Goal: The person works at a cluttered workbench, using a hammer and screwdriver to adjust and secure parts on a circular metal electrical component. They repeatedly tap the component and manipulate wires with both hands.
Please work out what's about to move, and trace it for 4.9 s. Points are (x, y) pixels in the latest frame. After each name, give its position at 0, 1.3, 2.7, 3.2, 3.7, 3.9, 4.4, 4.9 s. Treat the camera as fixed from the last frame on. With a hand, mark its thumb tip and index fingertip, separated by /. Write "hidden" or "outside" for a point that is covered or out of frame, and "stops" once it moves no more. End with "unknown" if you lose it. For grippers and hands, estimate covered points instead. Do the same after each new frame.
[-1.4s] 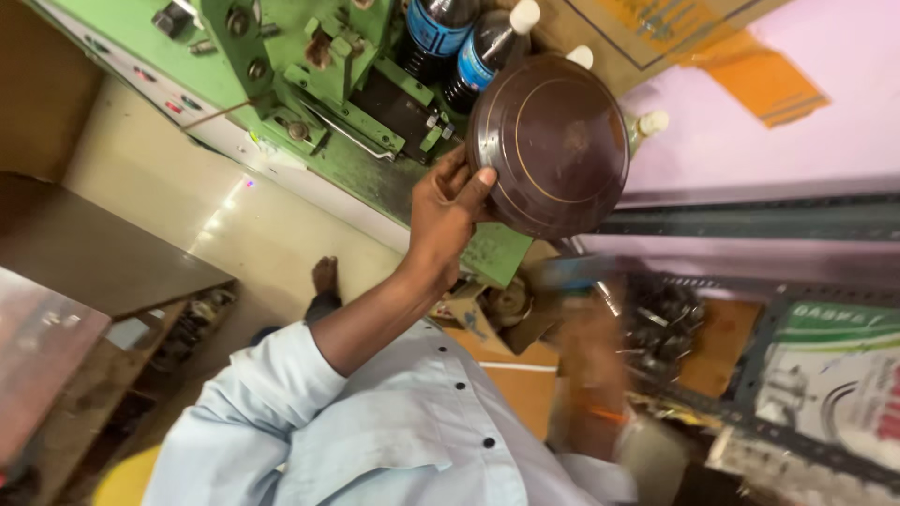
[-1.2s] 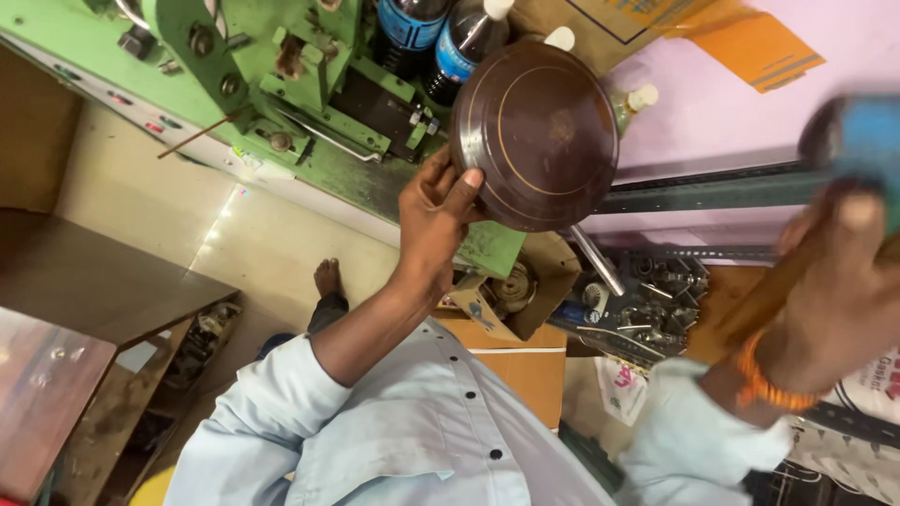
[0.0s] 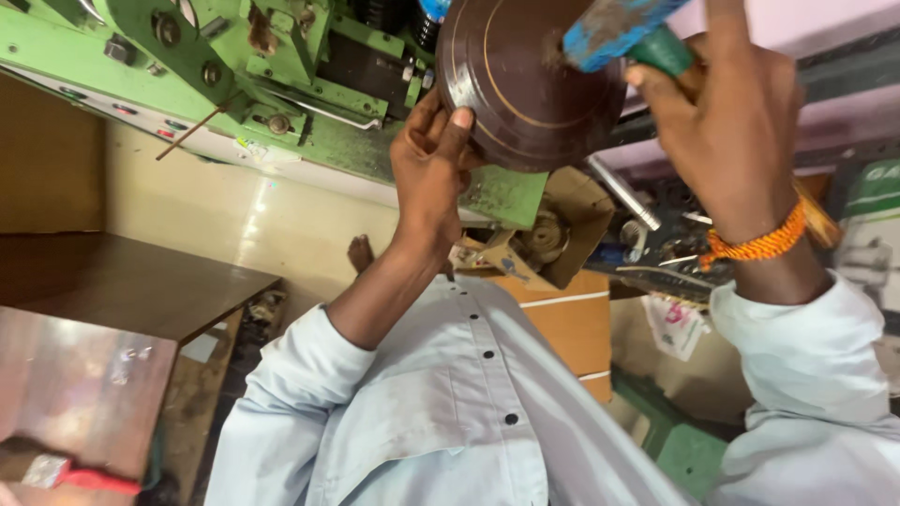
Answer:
round brown ceiling fan motor: (532, 77) (534, 65) hidden hidden outside outside outside outside
blue-headed hammer with wooden handle: (682, 77) (694, 309) (343, 281) (95, 400) (59, 412) stops
left hand: (469, 112)/(455, 84) (505, 115)/(491, 68) unknown
right hand: (647, 69)/outside (703, 295)/(746, 245) (298, 281)/(310, 277) (33, 418)/(18, 401) outside outside outside outside

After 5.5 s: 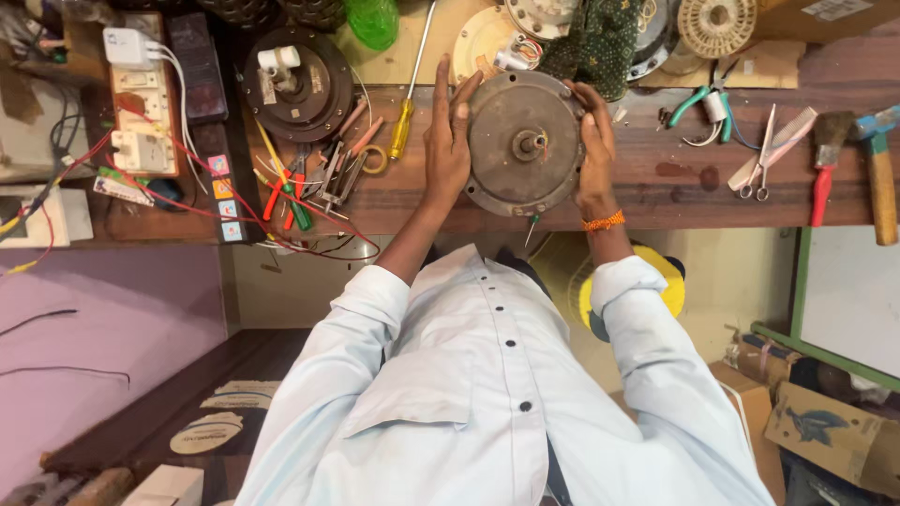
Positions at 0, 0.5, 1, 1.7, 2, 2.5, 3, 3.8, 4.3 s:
dark green dotted cloth: (593, 42) (593, 42) (593, 42) (589, 40) (655, 143) (660, 215) (722, 190) (652, 188) (627, 180)
small green-handled screwdriver: (533, 225) (533, 225) (533, 225) (533, 225) (533, 225) (533, 225) (530, 202) (562, 146) (562, 146)
left hand: (470, 103)/(450, 60) (535, 155)/(543, 128) (518, 150)/(512, 127) (485, 176)/(464, 153) (628, 162)/(633, 92) (598, 239)/(621, 193) (519, 233)/(528, 211) (562, 192)/(557, 159) (574, 167)/(566, 160)
right hand: (588, 96)/(578, 69) (622, 146)/(616, 141) (621, 174)/(612, 171) (608, 61)/(623, 53) (659, 187)/(666, 165) (690, 217)/(702, 210) (693, 169)/(711, 159) (615, 172)/(625, 160) (583, 168)/(588, 156)

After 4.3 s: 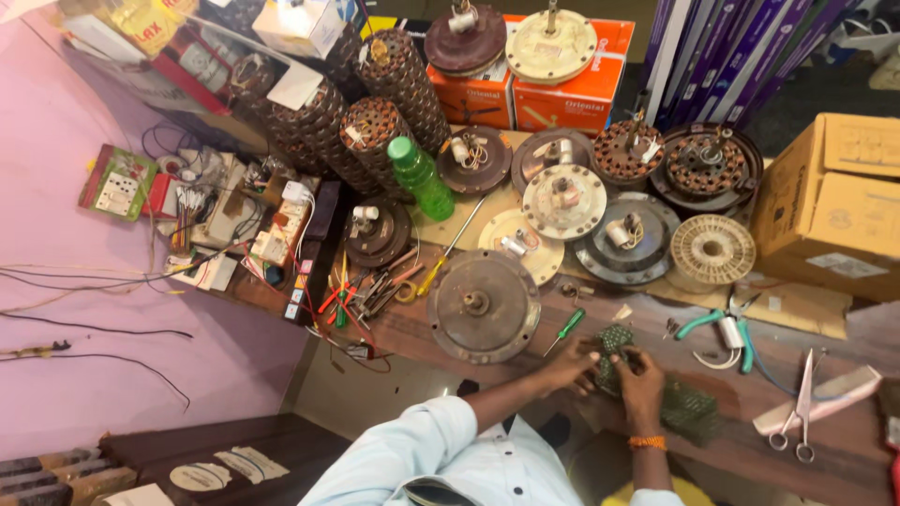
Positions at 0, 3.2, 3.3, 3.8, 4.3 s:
round brown ceiling fan motor: (484, 305) (534, 309) (527, 301) (517, 308) (489, 316)
dark green dotted cloth: (654, 387) (620, 325) stops
small green-handled screwdriver: (568, 327) (491, 368) (495, 367) (502, 376) (489, 339)
left hand: (598, 355)/(596, 348) (558, 316)/(534, 252) (557, 312)/(526, 242) (534, 315)/(518, 237) (489, 325)/(480, 263)
right hand: (606, 359)/(615, 350) (486, 357)/(486, 351) (494, 365)/(496, 354) (506, 377)/(500, 355) (475, 340)/(487, 326)

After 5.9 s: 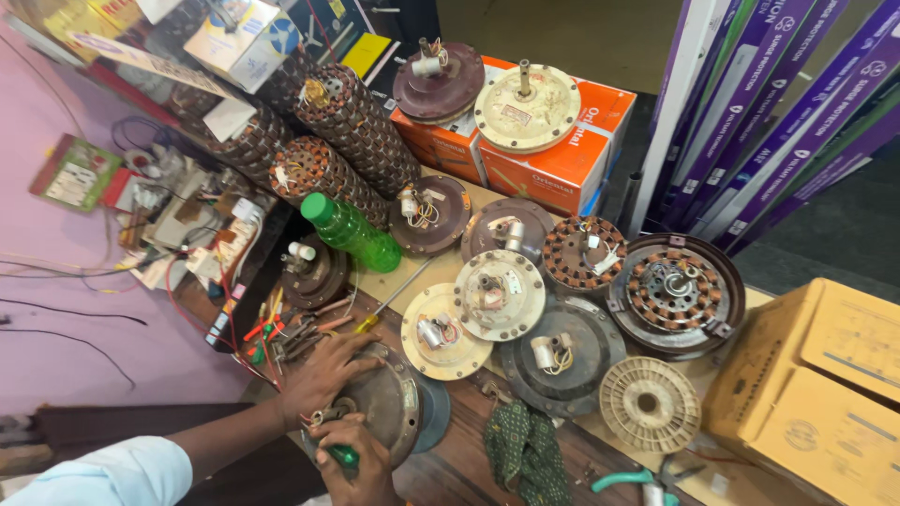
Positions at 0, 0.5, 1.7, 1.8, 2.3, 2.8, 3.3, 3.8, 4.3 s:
small green-handled screwdriver: (339, 454) (354, 448) (418, 398) (417, 398) (423, 398) (452, 398) (465, 455) (452, 438) (452, 438)
left hand: (368, 413)/(382, 360) (378, 406)/(394, 355) (374, 423)/(389, 364) (373, 423)/(389, 365) (377, 424)/(392, 364) (380, 419)/(390, 358) (363, 410)/(377, 350) (345, 414)/(361, 400) (355, 430)/(373, 405)
right hand: (318, 451)/(328, 442) (338, 443)/(344, 436) (405, 394)/(413, 387) (403, 395)/(411, 388) (409, 393)/(417, 386) (450, 405)/(451, 401) (491, 484)/(507, 467) (611, 490)/(619, 492) (595, 453)/(607, 456)

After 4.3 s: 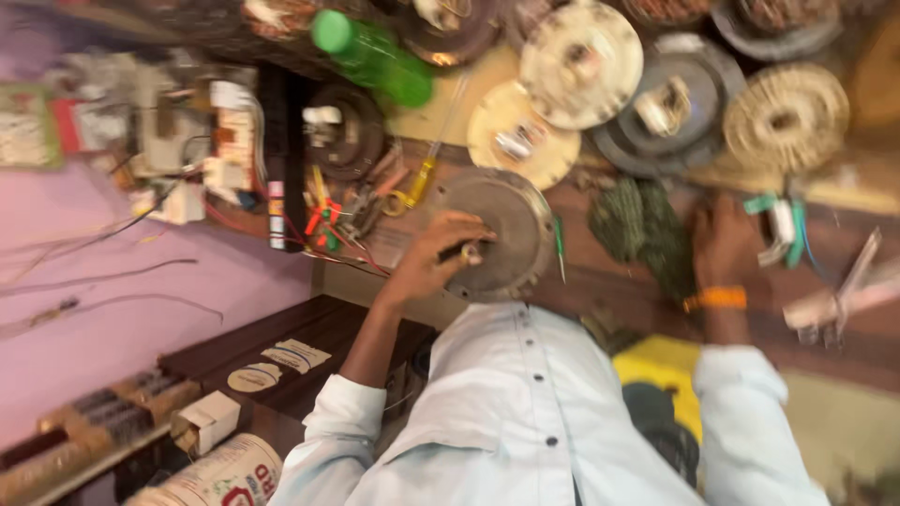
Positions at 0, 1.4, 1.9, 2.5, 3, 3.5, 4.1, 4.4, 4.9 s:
round brown ceiling fan motor: (489, 235) (465, 255) (476, 246) (495, 230) (501, 227) (505, 226) (508, 218) (507, 223) (484, 236)
left hand: (476, 264)/(485, 236) (461, 257)/(424, 220) (474, 240)/(441, 200) (427, 222)/(429, 196) (449, 249)/(450, 239) (417, 247)/(436, 240) (529, 309)/(533, 287) (542, 289)/(558, 274) (403, 273)/(408, 270)
right hand: (693, 207)/(705, 205) (587, 239)/(588, 230) (601, 223)/(606, 217) (604, 225)/(609, 214) (575, 232)/(569, 219) (579, 224)/(575, 214) (591, 222)/(586, 209) (593, 235)/(577, 207) (561, 237)/(543, 224)

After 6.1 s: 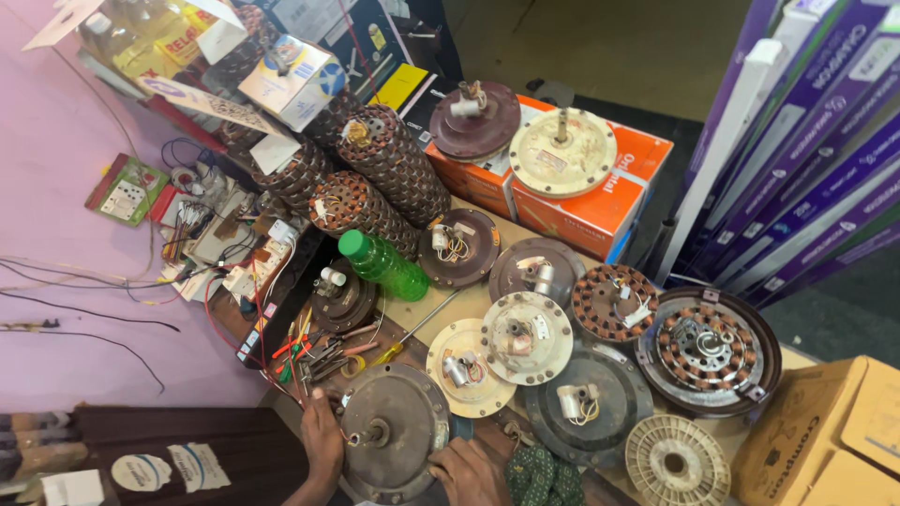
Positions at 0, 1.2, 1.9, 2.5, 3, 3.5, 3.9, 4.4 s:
round brown ceiling fan motor: (390, 432) (435, 438) (424, 438) (419, 432) (416, 432) (417, 432) (415, 433) (385, 442)
left hand: (319, 395)/(339, 404) (397, 408)/(401, 413) (380, 417)/(389, 409) (371, 433)/(380, 414) (362, 436)/(364, 401) (328, 402)/(349, 372) (326, 425)/(333, 402) (303, 489)/(334, 440)
right hand: (435, 475)/(436, 462) (494, 464)/(501, 454) (473, 463)/(487, 443) (479, 466)/(478, 452) (482, 465)/(478, 451) (475, 453)/(483, 447) (481, 448)/(487, 443) (492, 432)/(499, 429)

